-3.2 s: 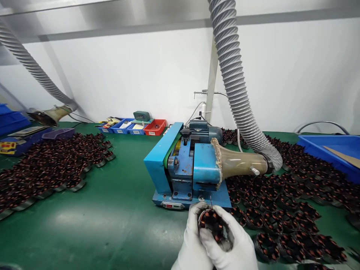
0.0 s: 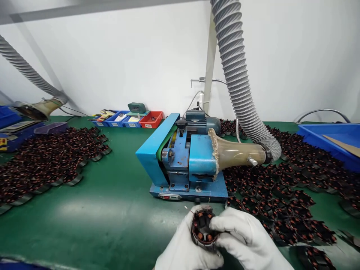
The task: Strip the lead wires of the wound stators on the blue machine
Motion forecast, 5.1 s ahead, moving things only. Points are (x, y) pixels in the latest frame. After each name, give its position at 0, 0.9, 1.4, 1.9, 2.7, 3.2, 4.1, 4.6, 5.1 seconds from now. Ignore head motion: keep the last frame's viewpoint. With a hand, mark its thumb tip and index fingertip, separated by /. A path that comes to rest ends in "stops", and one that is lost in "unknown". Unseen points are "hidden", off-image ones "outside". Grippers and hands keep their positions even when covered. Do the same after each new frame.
black stator with copper windings: (205, 228) (215, 239) (221, 247) (210, 213) (197, 204) (198, 189) (111, 184) (77, 182) (77, 182)
black stator with copper windings: (236, 204) (236, 204) (236, 204) (236, 204) (236, 204) (236, 204) (236, 207) (208, 240) (203, 223)
right hand: (219, 239)/(210, 231) (239, 205)/(226, 193) (233, 198)/(228, 189) (218, 202)/(216, 189) (198, 203)/(201, 192) (199, 184)/(200, 178) (229, 216)/(236, 205) (222, 244)/(216, 219) (234, 195)/(229, 191)

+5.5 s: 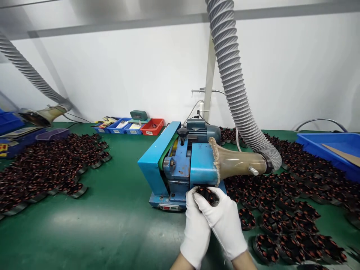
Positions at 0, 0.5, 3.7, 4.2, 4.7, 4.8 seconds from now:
black stator with copper windings: (206, 198) (207, 230) (206, 229) (199, 233) (200, 241) (201, 244)
left hand: (202, 198)/(199, 189) (207, 228)/(201, 208) (211, 231)/(206, 207) unknown
right hand: (197, 193)/(201, 190) (201, 235)/(205, 208) (201, 234)/(205, 207) (198, 258)/(205, 217) (234, 241)/(228, 238) (205, 254)/(209, 226)

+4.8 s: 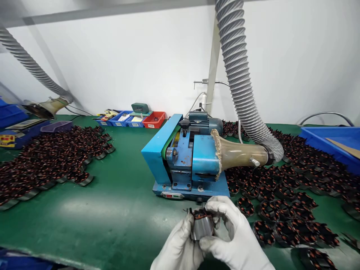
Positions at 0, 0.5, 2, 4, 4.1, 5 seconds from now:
black stator with copper windings: (202, 224) (205, 232) (202, 208) hidden (95, 180) (95, 180)
black stator with copper windings: (245, 206) (245, 206) hidden (242, 207) (229, 216) hidden
left hand: (190, 214)/(206, 213) (193, 219)/(211, 220) (215, 221)/(202, 194) unknown
right hand: (205, 235)/(210, 211) (214, 225)/(213, 212) unknown

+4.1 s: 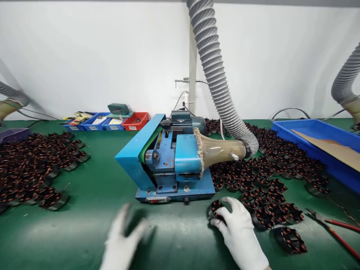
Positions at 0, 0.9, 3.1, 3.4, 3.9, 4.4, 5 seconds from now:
black stator with copper windings: (216, 211) hidden hidden (191, 197) (192, 191) (181, 227) (178, 229)
right hand: (217, 214)/(216, 214) (233, 195)/(227, 207) (220, 182)/(216, 180) (182, 201)/(187, 185) (183, 196)/(187, 185) (201, 237)/(195, 212) (193, 226)/(197, 221)

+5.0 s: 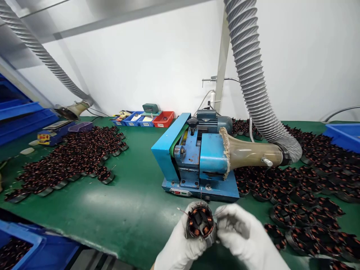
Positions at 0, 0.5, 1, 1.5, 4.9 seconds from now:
black stator with copper windings: (201, 222) (209, 228) (216, 236) (211, 194) hidden
right hand: (216, 223)/(220, 219) (213, 216)/(214, 214) (222, 202)/(220, 211) (208, 190)/(210, 181) (212, 267)/(204, 262)

